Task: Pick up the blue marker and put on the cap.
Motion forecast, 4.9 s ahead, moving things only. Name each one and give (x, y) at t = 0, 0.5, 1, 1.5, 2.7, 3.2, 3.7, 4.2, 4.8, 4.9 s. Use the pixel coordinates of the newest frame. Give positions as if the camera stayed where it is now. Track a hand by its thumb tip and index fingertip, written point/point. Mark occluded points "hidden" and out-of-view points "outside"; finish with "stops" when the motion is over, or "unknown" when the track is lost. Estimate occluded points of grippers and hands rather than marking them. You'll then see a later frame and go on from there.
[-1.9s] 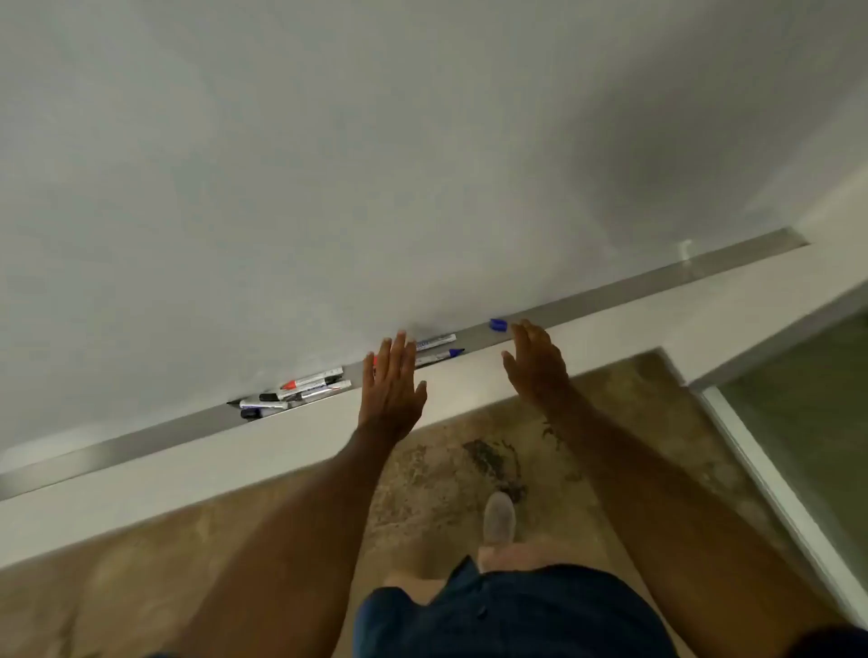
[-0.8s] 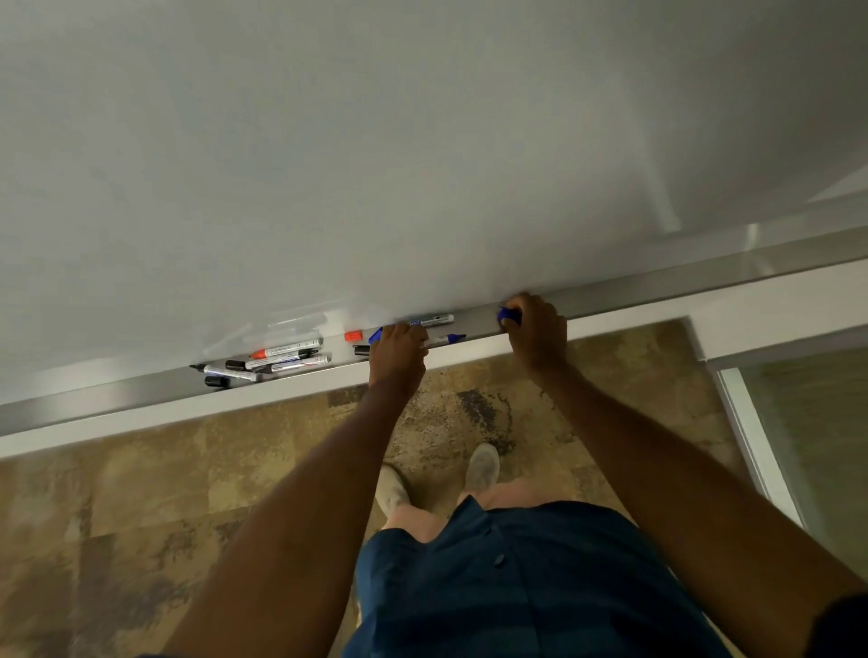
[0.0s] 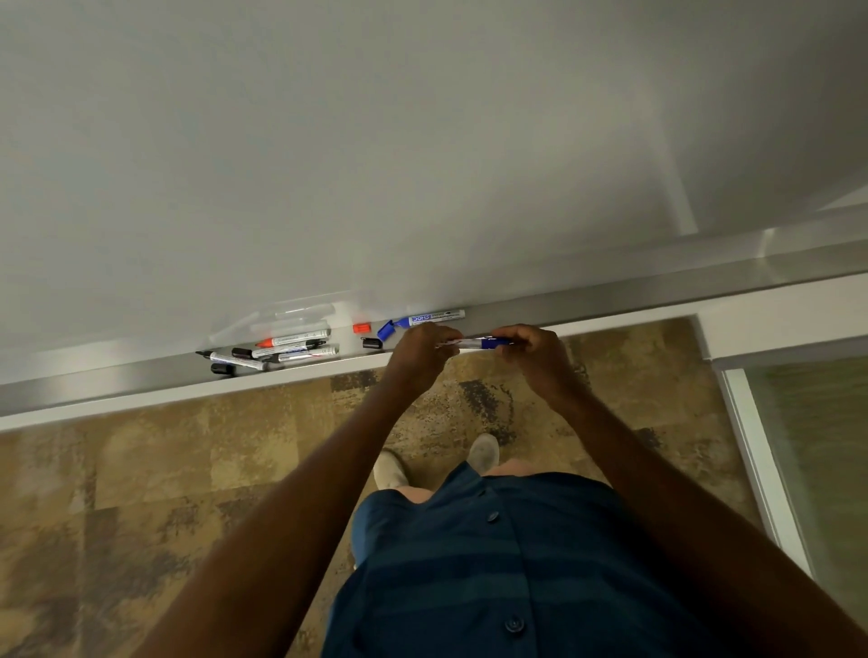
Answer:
blue marker: (464, 345) (465, 342) (467, 341) (472, 345) (556, 308) (561, 317) stops
blue marker cap: (496, 342) (492, 341) (490, 342) (493, 345) (589, 307) (592, 309) stops
blue marker: (430, 317) (430, 317) (430, 317) (430, 317) (451, 331) (457, 330) (463, 327) (471, 331) (455, 335) (454, 335)
blue marker cap: (387, 330) (387, 330) (387, 330) (387, 330) (387, 330) (387, 330) (387, 330) (391, 331) (409, 332) (414, 334)
left hand: (453, 348)/(459, 348) (457, 346)/(461, 350) (460, 342)/(464, 348) (465, 343)/(469, 345) (432, 343)/(440, 326) (432, 337)/(444, 321) (453, 336)/(460, 325) (385, 350)/(385, 329) (403, 337)/(413, 326) (407, 337)/(419, 328)
right hand: (501, 350)/(496, 334) (500, 340)/(493, 334) (500, 337)/(492, 349) (496, 338)/(489, 345) (588, 307)/(577, 300) (597, 315)/(581, 309) (470, 318)/(466, 313) (496, 338)/(490, 327) (483, 335)/(476, 324) (482, 335)/(475, 325)

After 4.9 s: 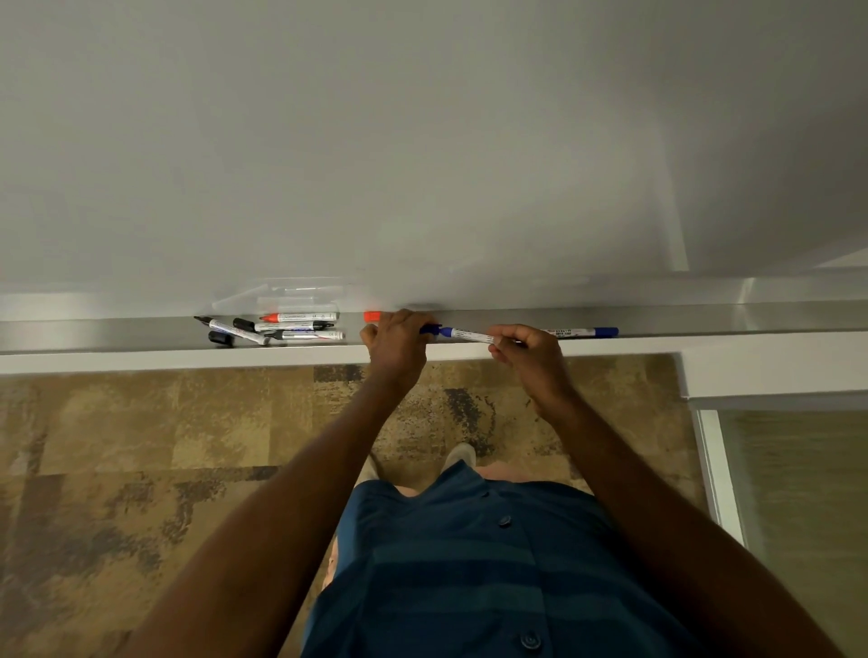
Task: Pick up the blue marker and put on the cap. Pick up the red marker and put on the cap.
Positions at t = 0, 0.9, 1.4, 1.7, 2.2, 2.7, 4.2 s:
blue marker: (471, 335) (493, 346) (559, 318) (559, 321) (572, 322) stops
blue marker cap: (430, 328) (480, 334) (583, 305) (597, 314) (602, 322) stops
left hand: (421, 331)/(434, 324) (468, 319)/(474, 327) (534, 327)/(543, 319) (539, 331)/(548, 330) (542, 323)/(552, 317) (491, 330)/(498, 325) (297, 339)/(311, 322)
right hand: (499, 339)/(492, 328) (500, 357)/(504, 340) (548, 322)/(544, 317) (569, 326)/(569, 320) (617, 352)/(620, 340) (565, 345)/(562, 331) (366, 324)/(369, 322)

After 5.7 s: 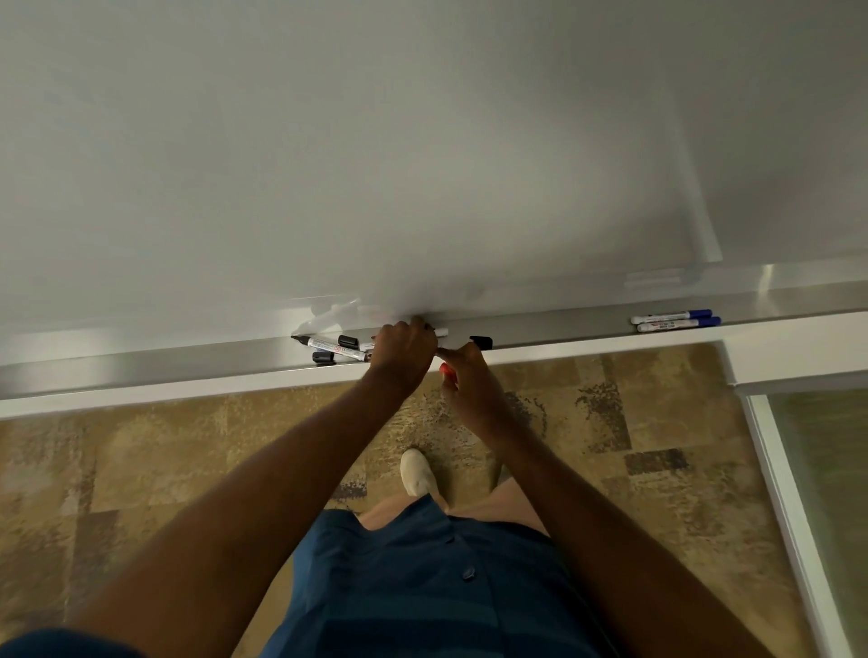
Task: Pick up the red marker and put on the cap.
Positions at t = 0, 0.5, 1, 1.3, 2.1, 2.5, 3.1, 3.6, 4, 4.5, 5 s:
red marker: (438, 332) (438, 332) (435, 336) (433, 337) (366, 345) (365, 345) (363, 344) (404, 343) (437, 341) (433, 357) (441, 359)
red marker cap: (446, 370) (443, 372) (448, 370) (458, 373) (458, 374) (464, 373) (472, 371) (480, 369) (505, 359) (480, 370) (486, 372)
black marker: hidden hidden (435, 352) (439, 351) (437, 351) (443, 350) (463, 346) (482, 345) stops
black marker cap: (481, 342) (481, 342) (481, 342) (481, 342) (481, 342) (481, 342) (507, 339) (527, 338) stops
left hand: (415, 344)/(415, 339) (418, 342)/(417, 335) (415, 342)/(415, 336) (418, 342)/(415, 338) (418, 340)/(418, 338) (411, 339)/(416, 338) (409, 337)/(415, 336) (423, 344)/(431, 337) (419, 325)/(422, 320) (403, 348)/(403, 343) (405, 345)/(409, 350)
right hand: (444, 375)/(433, 343) (449, 378)/(429, 344) (460, 378)/(442, 338) (472, 380)/(451, 336) (469, 387)/(451, 335) (476, 380)/(462, 331) (482, 383)/(466, 334) (484, 371)/(479, 339) (502, 367)/(502, 347) (484, 375)/(483, 361) (488, 378)/(490, 360)

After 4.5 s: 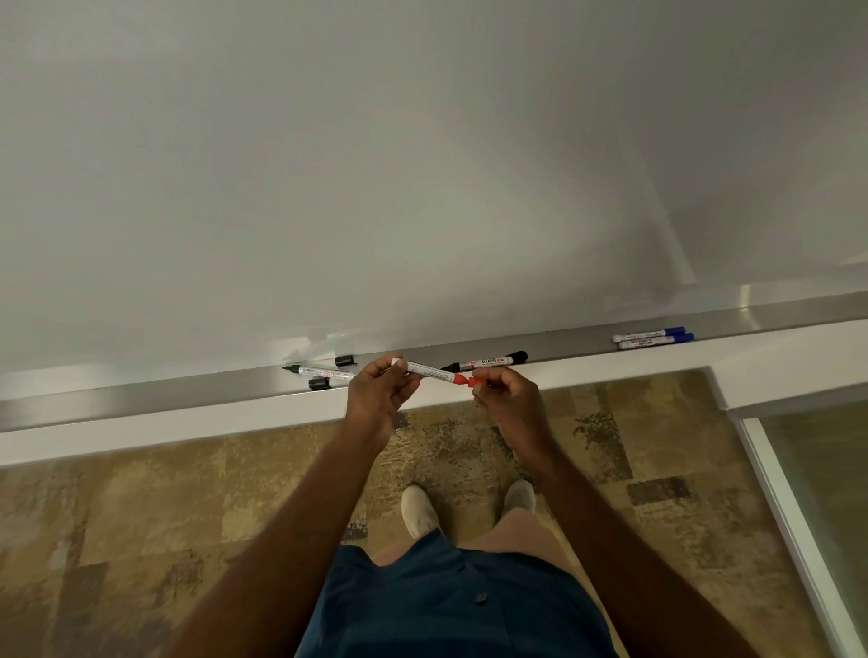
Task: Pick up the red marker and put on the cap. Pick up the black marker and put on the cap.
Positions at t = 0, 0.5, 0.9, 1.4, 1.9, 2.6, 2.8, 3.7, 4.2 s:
red marker: (431, 372) (439, 372) (460, 368) (562, 348) (632, 322) (639, 327) stops
red marker cap: (475, 383) (480, 382) (492, 372) hidden hidden (667, 323) stops
black marker: (479, 364) (479, 364) (479, 364) (479, 364) (479, 364) (498, 361) (496, 361) (472, 354) (478, 363)
left hand: (404, 365)/(404, 360) (405, 361)/(409, 366) (430, 352)/(439, 360) (541, 336)/(541, 344) (496, 365)/(492, 351) (492, 365)/(491, 352) (491, 363)/(488, 352) (466, 352)/(453, 346) (450, 355)/(456, 357)
right hand: (479, 387)/(477, 375) (482, 387)/(483, 372) (501, 371)/(499, 364) (595, 349)/(584, 339) (662, 326)/(653, 318) (618, 337)/(609, 331) (542, 363)/(529, 342) (532, 364)/(526, 351) (518, 368)/(513, 358)

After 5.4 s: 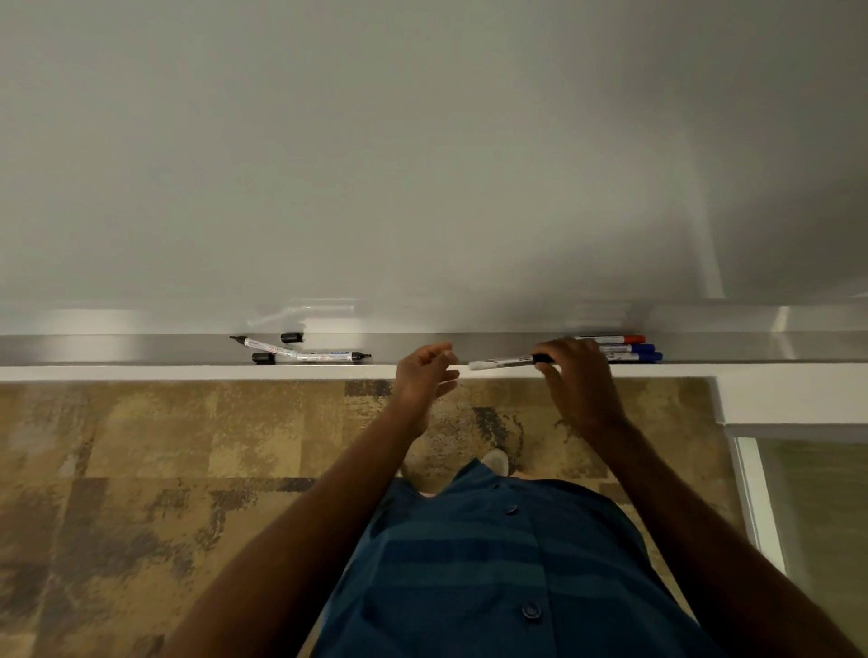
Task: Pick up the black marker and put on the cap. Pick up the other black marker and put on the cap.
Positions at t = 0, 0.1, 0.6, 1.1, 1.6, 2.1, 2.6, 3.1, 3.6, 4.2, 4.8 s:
black marker: (507, 362) (539, 353) (590, 336) stops
black marker cap: (542, 358) (572, 350) (624, 340) stops
black marker: (331, 357) (331, 357) (331, 357) (331, 357) (309, 359) (344, 335) (410, 362) (447, 373) (523, 374) (555, 363) (608, 349)
black marker cap: (263, 358) (263, 358) (263, 359) (267, 358) (280, 358) (298, 358) (352, 374) (411, 367) (495, 362) (527, 356) (583, 345)
left hand: (447, 355)/(452, 350) (417, 351)/(421, 345) (259, 365)/(262, 356) (254, 361)/(259, 352) (268, 361)/(277, 353) (297, 365)/(305, 351) (351, 383)/(352, 373) (402, 359)/(408, 354) (485, 350)/(490, 357) (512, 345)/(518, 350) (303, 349)/(304, 339)
right hand: (542, 364)/(538, 354) (577, 358)/(574, 347) (625, 350)/(625, 337) (416, 361)/(410, 350) (323, 369)/(320, 347) (345, 341)/(350, 334) (409, 363)/(434, 345) (461, 378)/(460, 367) (527, 376)/(525, 366) (558, 365)/(553, 357) (618, 353)/(616, 344)

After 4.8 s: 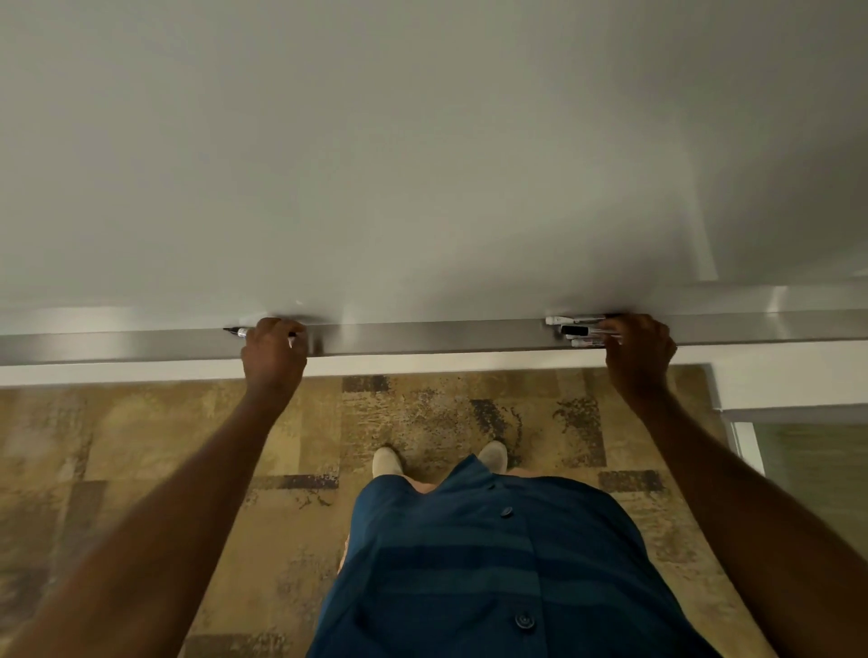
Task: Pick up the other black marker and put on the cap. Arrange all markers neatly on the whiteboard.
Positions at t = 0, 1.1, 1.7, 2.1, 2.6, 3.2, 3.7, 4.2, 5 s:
black marker cap: (575, 330) (549, 334) (549, 334) (549, 334) (549, 334) (549, 334) (549, 334) (549, 334) hidden
black marker: (244, 332) (271, 350) (255, 343) (294, 349) (301, 354) (306, 363) (301, 355) (315, 346) (324, 351)
black marker cap: hidden (279, 329) (329, 342) (352, 345) (350, 362) (338, 374) (330, 365) (348, 343) (343, 350)
left hand: (295, 340)/(296, 331) (228, 358)/(238, 349) (230, 343)/(218, 334) (268, 354)/(254, 341) (278, 359)/(263, 344) (255, 353)/(264, 351) (253, 347)/(261, 343) (268, 352)/(276, 337) (287, 354)/(303, 346)
right hand: (610, 336)/(608, 328) (300, 361)/(273, 334) (326, 346)/(316, 336) (339, 356)/(340, 341) (343, 373)/(341, 357) (322, 382)/(322, 368) (307, 369)/(307, 358) (335, 347)/(335, 340) (535, 337)/(554, 323)

